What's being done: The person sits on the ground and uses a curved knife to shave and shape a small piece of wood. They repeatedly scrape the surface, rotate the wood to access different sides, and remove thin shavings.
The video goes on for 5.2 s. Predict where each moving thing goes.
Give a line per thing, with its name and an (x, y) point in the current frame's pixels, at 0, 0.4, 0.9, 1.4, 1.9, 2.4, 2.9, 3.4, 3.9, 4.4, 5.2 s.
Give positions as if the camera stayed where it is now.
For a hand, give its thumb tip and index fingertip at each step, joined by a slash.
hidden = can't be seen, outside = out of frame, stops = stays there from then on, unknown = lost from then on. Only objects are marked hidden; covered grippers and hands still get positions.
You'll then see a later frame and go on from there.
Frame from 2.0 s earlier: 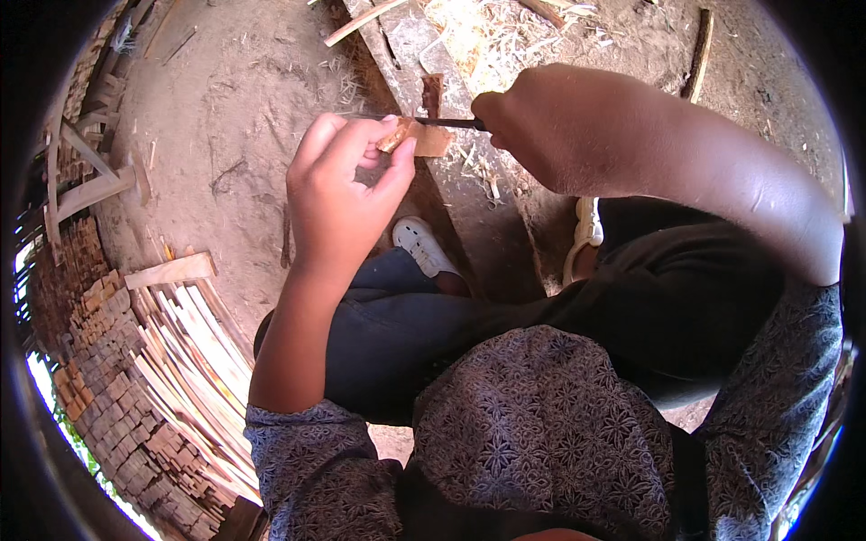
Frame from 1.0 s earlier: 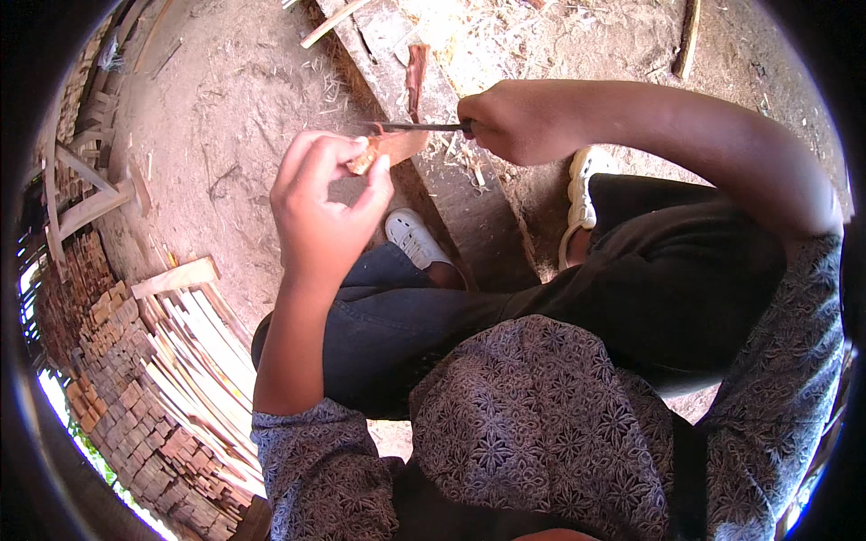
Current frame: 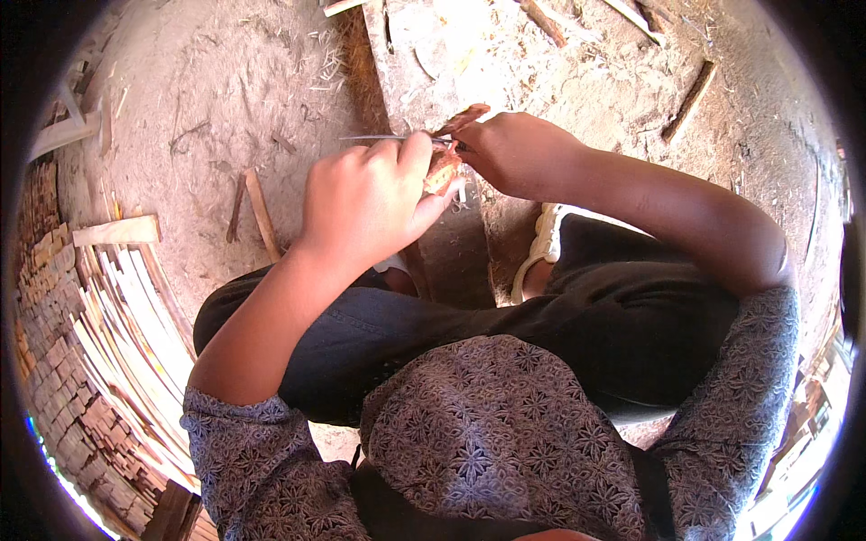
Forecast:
curved knife: (436, 139) (457, 91) (476, 96) (484, 61) (544, 76) (526, 120) (592, 110) (608, 90) (521, 90) (526, 116) (519, 118)
reddish-brown piece of wood: (442, 165) (434, 106) (438, 107) (444, 101) (461, 110) (514, 137) (498, 130) (450, 67) (405, 113) (394, 119) (395, 122)
left hand: (440, 180)/(414, 157) (420, 139)/(408, 127) (436, 143)/(407, 144) (454, 142)/(424, 138) (446, 128)/(433, 107) (449, 174)/(448, 165) (518, 161)/(521, 159) (458, 31)/(405, 14) (343, 98)/(333, 122) (328, 98)/(315, 101) (327, 97)/(324, 99)
right hand: (465, 156)/(469, 141) (486, 111)/(496, 107) (508, 122)/(521, 117) (498, 76)/(512, 75) (552, 91)/(561, 91) (531, 114)/(542, 114) (600, 122)/(608, 126) (615, 102)/(623, 107) (549, 104)/(542, 87) (553, 136)/(541, 119) (545, 134)/(537, 123)

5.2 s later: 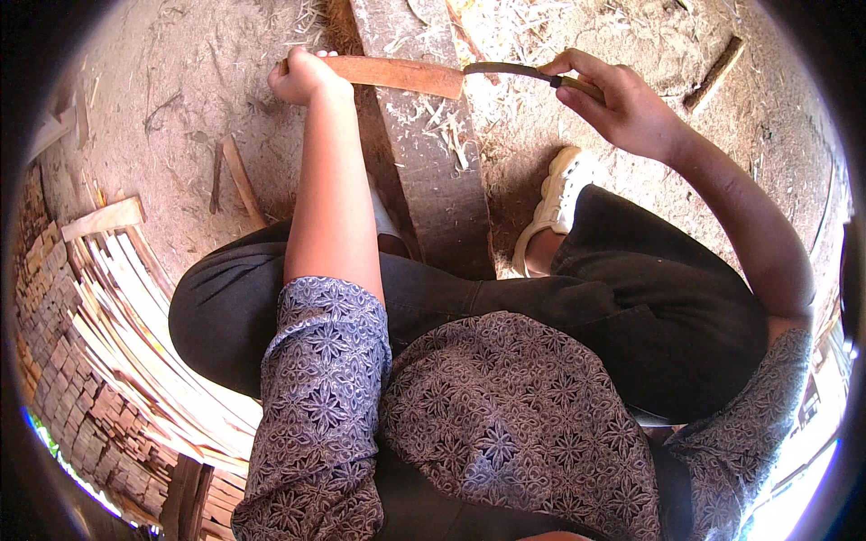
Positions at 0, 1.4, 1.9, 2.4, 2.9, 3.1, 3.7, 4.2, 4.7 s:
curved knife: (530, 72) (518, 63) (494, 80) (514, 75) (493, 74) (478, 75) (502, 62) (480, 68) (496, 62)
reddish-brown piece of wood: (382, 73) (377, 73) (384, 64) (387, 64) (390, 64) (386, 65) (377, 68) (396, 58) (387, 60)
left hand: (301, 53)/(298, 54) (279, 51)/(289, 61) (287, 29)/(290, 36) (293, 20)/(297, 25) (293, 31)/(291, 36) (289, 32)/(285, 38) (279, 33)/(286, 39) (296, 3)/(291, 14) (294, 1)/(292, 10)
right hand: (562, 93)/(552, 79) (544, 80)/(535, 70) (525, 101)/(519, 85) (538, 84)/(528, 73) (526, 93)/(514, 76) (507, 90)/(499, 72) (519, 72)/(509, 65) (509, 80)/(506, 66) (525, 67)/(510, 57)

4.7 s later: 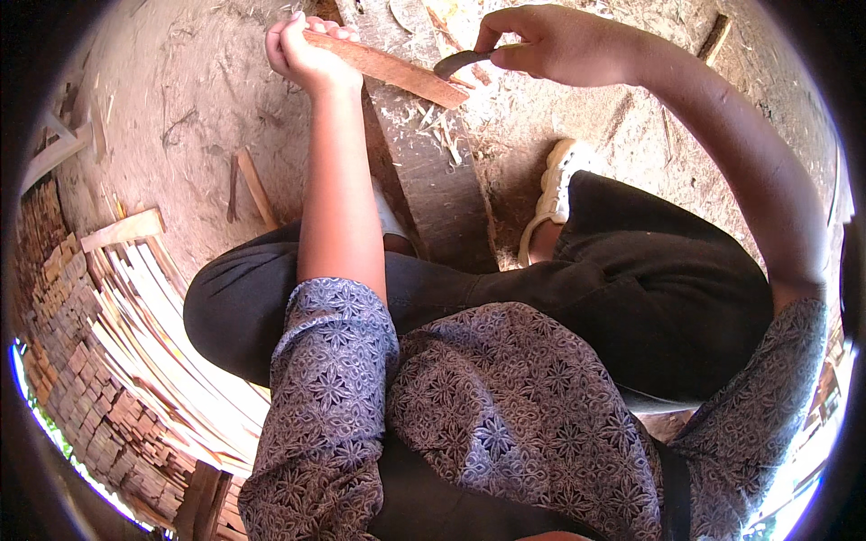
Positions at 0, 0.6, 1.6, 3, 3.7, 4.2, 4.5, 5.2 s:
curved knife: (472, 57) (461, 72) (477, 72) (463, 68) (445, 60) (464, 61) (469, 60) (451, 61)
reddish-brown piece of wood: (384, 66) (393, 65) (411, 65) (398, 63) (383, 63) (386, 68) (386, 68) (403, 57)
left hand: (296, 17)/(295, 26) outside/(307, 12) outside outside/(314, 7) (299, 14)/(302, 16) (304, 14)/(311, 21) (305, 15)/(316, 29) outside/(340, 1)
right hand: (495, 57)/(487, 52) (496, 81)/(482, 67) (496, 69)/(497, 68) (488, 76)/(487, 69) (460, 63)/(461, 53) (488, 64)/(479, 62) (492, 61)/(483, 63) (474, 69)/(473, 59)

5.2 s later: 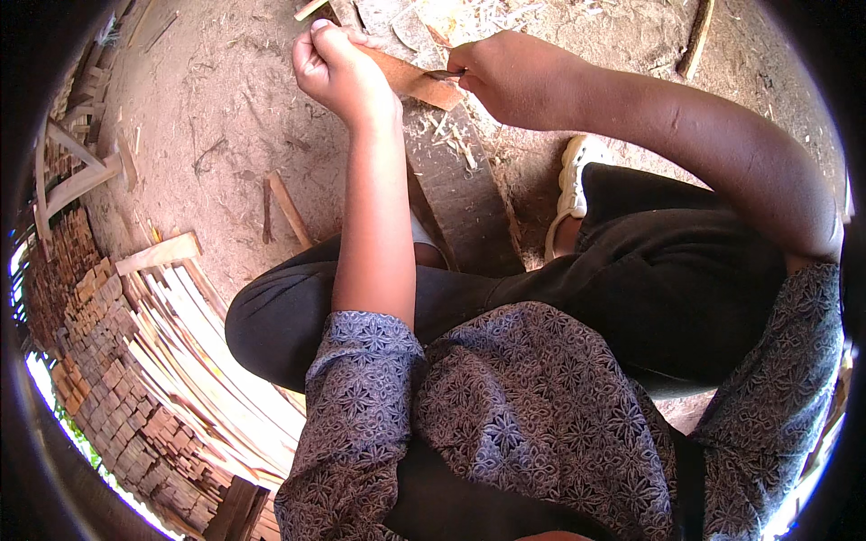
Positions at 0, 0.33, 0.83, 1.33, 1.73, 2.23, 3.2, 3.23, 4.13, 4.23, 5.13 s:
curved knife: (445, 74) (455, 72) (448, 74) (464, 71) (438, 69) (430, 63) (424, 63) (422, 65) (412, 28) (412, 18) outside
reddish-brown piece of wood: (401, 76) (397, 80) (412, 75) (410, 78) (398, 74) (391, 72) (397, 73) (395, 75) (379, 52) (389, 30) (320, 21)
left hand: (321, 27)/(336, 33) (330, 33)/(338, 39) (336, 16)/(349, 23) (363, 23)/(374, 30) (309, 29)/(322, 30) (315, 36)/(329, 33) (307, 44)/(325, 37) (308, 45)/(326, 37) (434, 67)/(395, 71) (442, 68)/(388, 69) (310, 24)/(294, 3)
right hand: (466, 78)/(465, 70) (472, 68)/(469, 67) (469, 82)/(469, 77) (484, 65)/(481, 68) (463, 71)/(459, 63) (450, 63)/(443, 56) (445, 63)/(442, 59) (447, 62)/(444, 60) (437, 29)/(430, 25) (433, 21)/(428, 16) outside

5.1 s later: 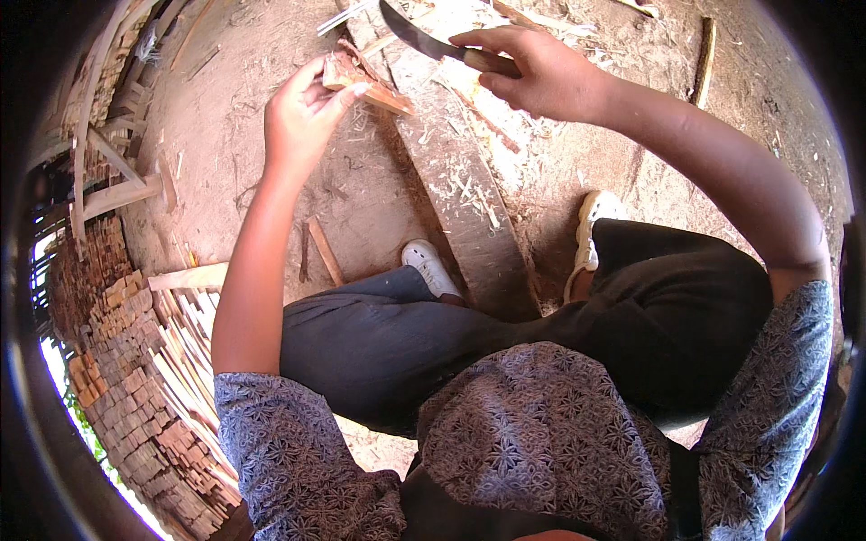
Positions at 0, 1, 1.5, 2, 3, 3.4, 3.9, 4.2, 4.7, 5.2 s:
curved knife: (444, 50) (356, 78) (397, 99) (400, 109) (416, 114) (407, 103) (429, 115) (424, 113) (454, 109) (427, 113)
reddish-brown piece of wood: (365, 85) (380, 102) (377, 103) (380, 117) (382, 122) (375, 112) (380, 126) (390, 115) (402, 118) (397, 115)
left hand: (357, 89)/(342, 65) (373, 95)/(326, 91) (375, 102)/(331, 63) (365, 109)/(341, 65) (379, 123)/(359, 59) (377, 107)/(354, 51) (366, 132)/(353, 68) (372, 108)/(357, 55) (385, 113)/(385, 55) (369, 101)/(365, 44)
right hand: (487, 69)/(452, 39) (419, 96)/(376, 72) (467, 118)/(436, 105) (462, 126)/(435, 116) (469, 129)/(447, 119) (449, 124)/(426, 121) (464, 122)/(455, 116) (470, 128)/(455, 123) (482, 107)/(474, 106) (469, 133)/(455, 125)

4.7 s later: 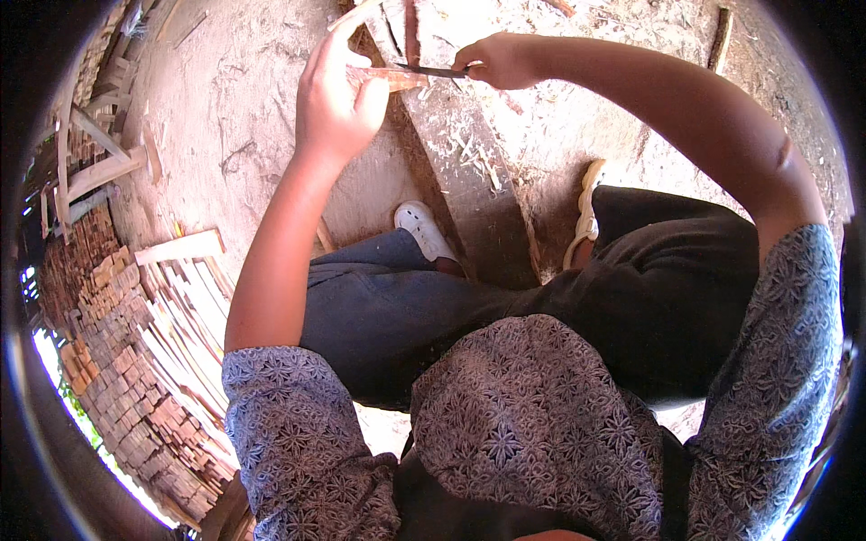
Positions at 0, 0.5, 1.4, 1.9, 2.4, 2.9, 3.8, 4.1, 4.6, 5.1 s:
curved knife: (441, 72) (412, 77) (478, 107) (454, 126) (431, 145) (418, 113) (437, 125) (455, 78) (416, 112) (449, 81)
reddish-brown piece of wood: (386, 78) (381, 76) (409, 147) (419, 146) (407, 138) (411, 135) (396, 127) (410, 123) (394, 128) (404, 126)
left hand: (367, 74)/(368, 12) (349, 62)/(345, 1) (439, 188)/(407, 170) (460, 180)/(454, 180) (445, 164)/(451, 171) (455, 155)/(459, 158) (428, 137)/(442, 162) (446, 138)/(455, 161) (431, 143)/(442, 167) (444, 142)/(449, 165)
right hand: (471, 70)/(463, 69) (458, 97)/(442, 89) (507, 113)/(488, 104) (498, 124)/(478, 118) (497, 145)/(468, 134) (466, 119)/(445, 104) (499, 132)/(486, 119) (484, 89)/(478, 77) (480, 108)/(477, 103) (481, 88)/(478, 75)

